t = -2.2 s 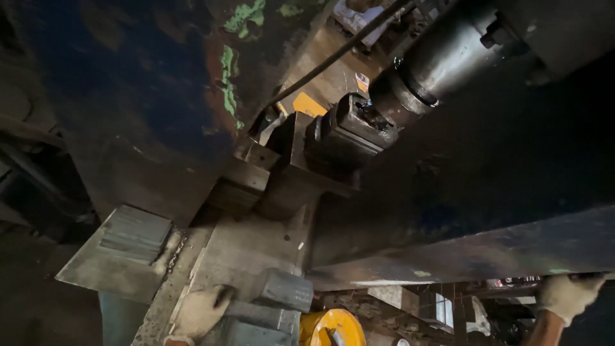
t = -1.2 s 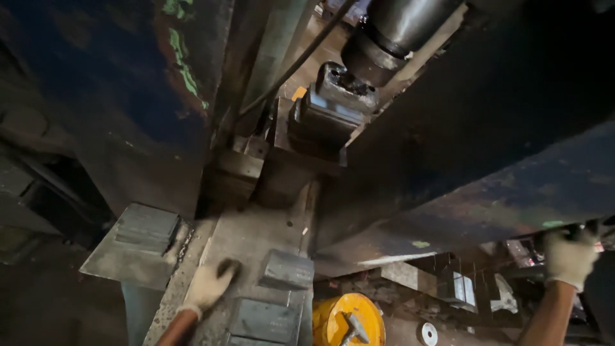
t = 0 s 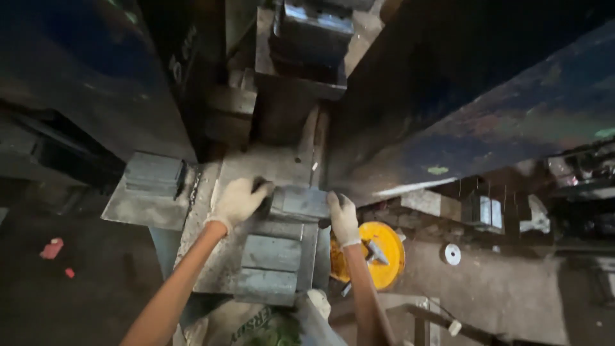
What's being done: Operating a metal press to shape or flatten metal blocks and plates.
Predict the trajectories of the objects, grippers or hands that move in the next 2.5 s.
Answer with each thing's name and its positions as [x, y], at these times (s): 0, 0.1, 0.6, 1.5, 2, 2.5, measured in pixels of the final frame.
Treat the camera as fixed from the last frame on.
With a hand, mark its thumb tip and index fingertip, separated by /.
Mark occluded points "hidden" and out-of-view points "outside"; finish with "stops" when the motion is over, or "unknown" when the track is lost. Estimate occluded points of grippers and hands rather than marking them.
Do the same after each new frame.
stack of curved metal plates: [298, 212] [298, 212] [298, 212] [275, 218] stops
gray metal plate: [301, 202] [300, 204] [293, 206] [274, 217] [272, 220] [274, 222]
left hand: [274, 186]/[270, 192] [275, 196]/[264, 202] [258, 182]/[253, 188] [247, 196]/[249, 196] [245, 195]/[259, 191] [244, 205]/[250, 187]
right hand: [334, 192]/[327, 193] [329, 194]/[327, 197] [327, 199]/[325, 196] [302, 218]/[299, 215] [298, 195]/[276, 193] [306, 206]/[299, 194]

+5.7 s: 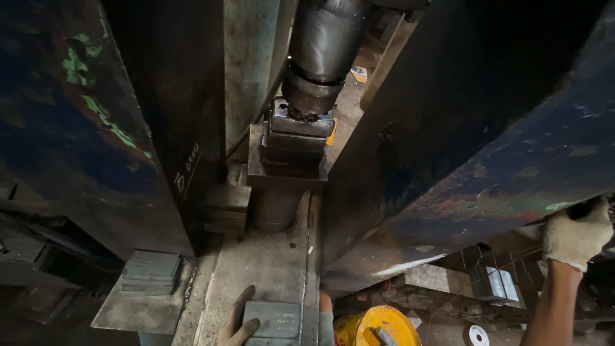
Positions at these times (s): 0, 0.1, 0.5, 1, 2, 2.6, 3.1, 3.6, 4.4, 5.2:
press control lever: [580, 210] [581, 212] [594, 209] [592, 206] [594, 206] [590, 204] hidden hidden hidden [600, 195]
right hand: [568, 208]/[578, 196] [568, 207]/[580, 197] [579, 210]/[599, 206] [581, 214]/[591, 200] [578, 214]/[587, 202] [573, 212]/[593, 196] [559, 233]/[576, 239] [325, 133]/[322, 126] [392, 243]/[407, 227] [581, 202]/outside

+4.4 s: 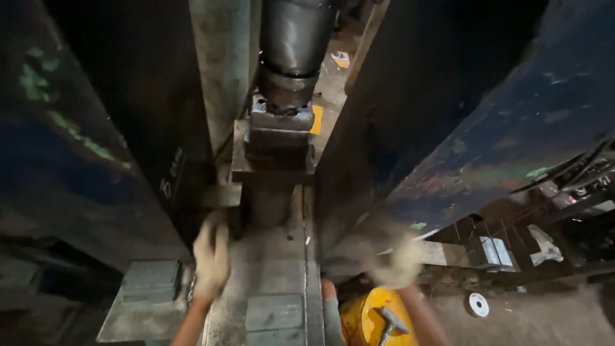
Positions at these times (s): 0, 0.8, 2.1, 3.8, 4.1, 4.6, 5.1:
gray metal plate: hidden hidden hidden hidden hidden [198, 193] [235, 214]
left hand: [222, 227]/[220, 216] [237, 294]/[235, 291] [237, 299]/[235, 293] stops
right hand: [382, 220]/[395, 203] [556, 160]/[600, 137] [560, 167]/[556, 153] [328, 231]/[329, 215] [201, 208]/[210, 192] [198, 208]/[185, 175] [232, 235]/[226, 202]

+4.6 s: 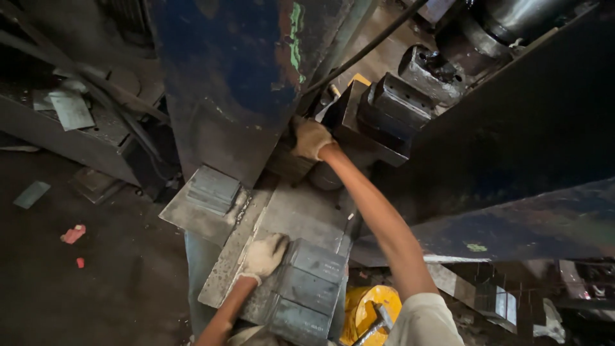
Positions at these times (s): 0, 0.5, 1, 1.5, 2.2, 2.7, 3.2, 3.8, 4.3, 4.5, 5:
gray metal plate: [294, 140] [321, 173] [326, 208] [417, 171] [419, 99] [421, 98] [416, 104] stops
left hand: [286, 242]/[285, 238] [285, 244]/[284, 238] [287, 225]/[285, 222] [403, 169]/[400, 172] [393, 105]/[392, 80] [396, 91]/[385, 85] [351, 156]/[343, 143] [288, 241]/[286, 233] stops
right hand: [293, 153]/[295, 120] [314, 191]/[322, 159] [330, 217]/[340, 197] [454, 181]/[452, 162] [483, 101]/[476, 88] [443, 116]/[446, 123] [523, 229]/[526, 226] outside outside outside outside

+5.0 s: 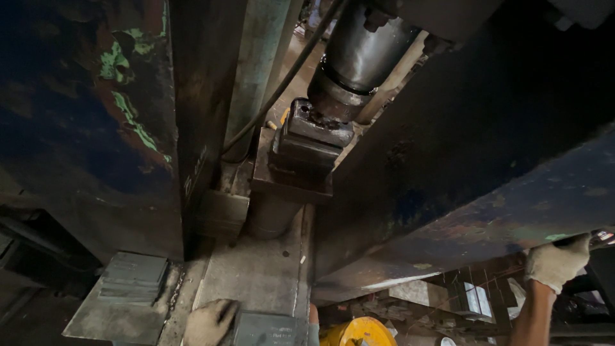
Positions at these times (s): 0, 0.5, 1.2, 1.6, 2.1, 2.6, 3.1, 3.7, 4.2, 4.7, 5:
gray metal plate: [311, 145] [311, 145] [311, 145] [311, 145] [316, 139] [305, 205] [281, 290] stops
gray metal plate: hidden hidden hidden hidden hidden hidden hidden [218, 206] [243, 227] [252, 255] [275, 237]
press control lever: [565, 242] [575, 244] [580, 234] [580, 232] hidden hidden hidden hidden hidden hidden hidden
left hand: [234, 307]/[233, 299] [235, 305]/[232, 301] [233, 305]/[228, 301] [227, 291]/[225, 287] [292, 144]/[270, 119] [284, 213]/[266, 197] [237, 285]/[231, 290] [226, 288]/[223, 286] [226, 287]/[223, 285] [224, 283]/[223, 282] [261, 241]/[274, 246]
right hand: [554, 230]/[564, 235] [585, 239]/[588, 249] [567, 235]/[569, 227] [575, 233]/[584, 230] [342, 155]/[353, 139] [331, 221]/[339, 207] [297, 287]/[301, 287] [217, 209]/[219, 199] [239, 246]/[253, 209] [257, 265]/[260, 248] [286, 243]/[297, 213]

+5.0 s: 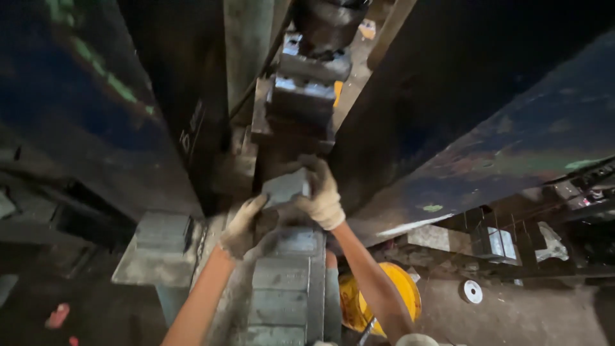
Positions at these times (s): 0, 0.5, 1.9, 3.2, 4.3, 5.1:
gray metal plate: [285, 187] [320, 89] [311, 84] stops
press control lever: hidden hidden hidden [604, 171] outside hidden
left hand: [269, 191]/[284, 195] [309, 89]/[314, 94] [250, 231]/[247, 219] [252, 257]/[249, 252] [251, 257]/[248, 252] [248, 189]/[243, 183]
right hand: [292, 191]/[304, 160] [379, 74]/[387, 66] [528, 173]/[538, 170] outside [607, 159]/outside [544, 181]/[562, 173]

